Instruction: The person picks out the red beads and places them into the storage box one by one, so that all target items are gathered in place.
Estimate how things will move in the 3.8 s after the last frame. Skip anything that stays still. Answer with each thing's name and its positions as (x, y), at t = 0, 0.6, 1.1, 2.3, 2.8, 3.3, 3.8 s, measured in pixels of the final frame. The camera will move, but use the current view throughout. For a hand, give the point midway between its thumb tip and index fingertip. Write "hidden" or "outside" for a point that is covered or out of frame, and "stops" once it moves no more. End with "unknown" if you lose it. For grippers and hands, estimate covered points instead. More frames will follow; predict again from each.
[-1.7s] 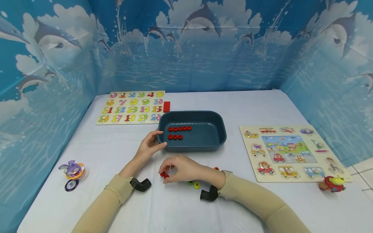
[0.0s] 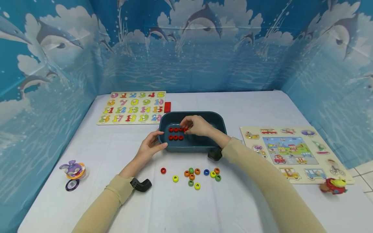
red bead: (163, 171) (163, 171) (163, 171) (163, 169) (166, 166) (182, 137) (191, 135)
right hand: (188, 130) (188, 135) (179, 141) (167, 170) (171, 167) (186, 138) (196, 134)

